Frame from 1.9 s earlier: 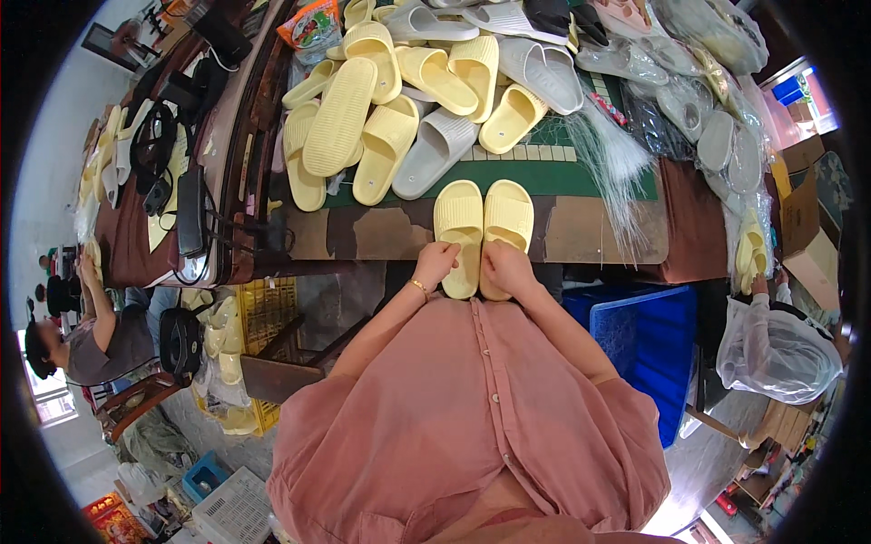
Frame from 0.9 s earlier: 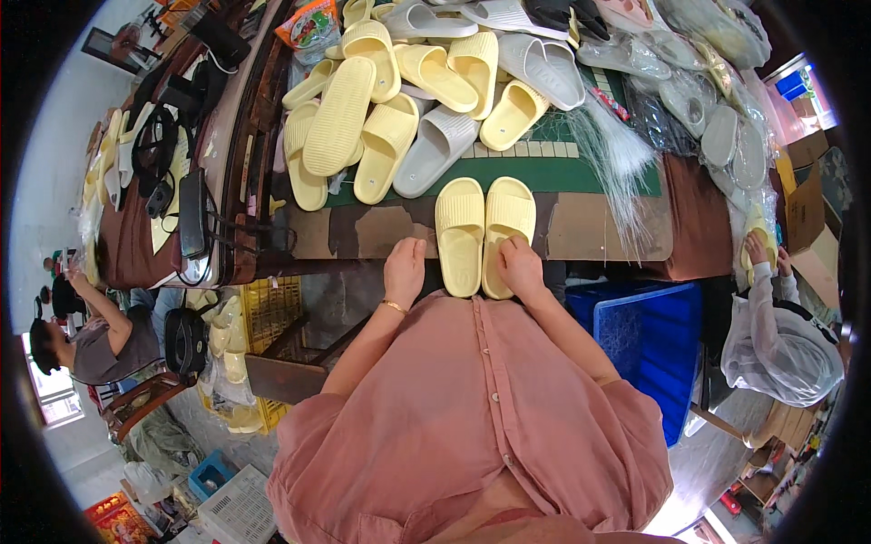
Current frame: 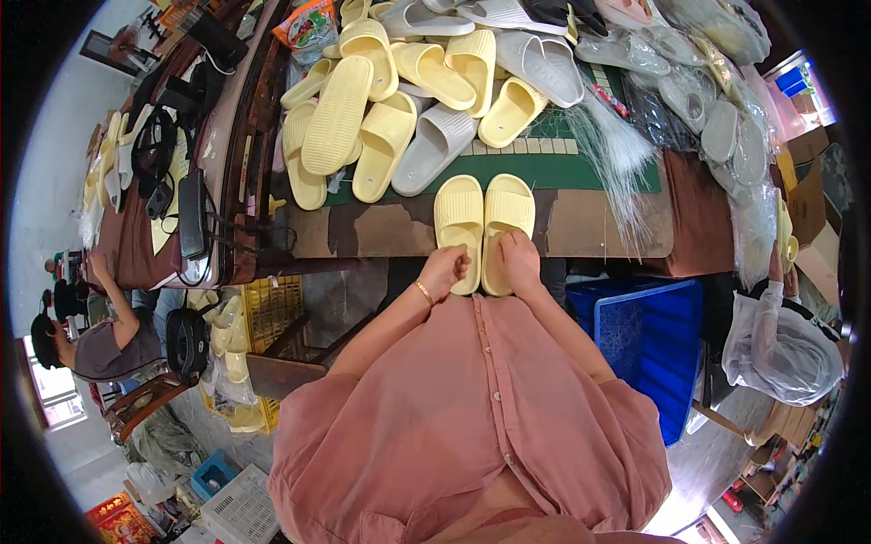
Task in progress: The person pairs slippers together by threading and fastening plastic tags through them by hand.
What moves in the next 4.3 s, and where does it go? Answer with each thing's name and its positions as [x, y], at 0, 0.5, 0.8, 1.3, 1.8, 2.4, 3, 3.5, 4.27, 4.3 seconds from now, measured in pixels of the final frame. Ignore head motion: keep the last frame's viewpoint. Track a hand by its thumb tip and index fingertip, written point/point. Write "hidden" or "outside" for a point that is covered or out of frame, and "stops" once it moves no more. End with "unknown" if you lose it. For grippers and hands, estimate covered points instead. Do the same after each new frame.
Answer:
pale yellow slipper: [459, 233] [459, 232] [458, 233] [459, 230] [465, 233] [462, 239] [464, 245] [465, 247] stops
pale yellow slipper: [508, 233] [509, 231] [508, 232] [509, 230] [513, 229] [504, 242] [507, 246] stops
thin clear plastic tag: hidden hidden [469, 226] [485, 207] [487, 197] [489, 185] [488, 192] [488, 194] [494, 199] [494, 199]
left hand: [467, 248]/[465, 257] [462, 243]/[464, 235] [440, 230]/[440, 222] [444, 178]/[437, 182] [449, 183]/[446, 186] [480, 186]/[478, 183] [481, 191]/[479, 189] [481, 193]/[480, 190] [487, 199]/[485, 197] [487, 199]/[485, 198]
right hand: [500, 246]/[505, 244] [499, 246]/[504, 245] [498, 243]/[503, 243] [527, 224]/[526, 219] [528, 175]/[532, 180] [500, 185]/[501, 183] [495, 192]/[496, 190] [495, 195]/[496, 192] [497, 199]/[500, 198] [498, 199]/[500, 198]

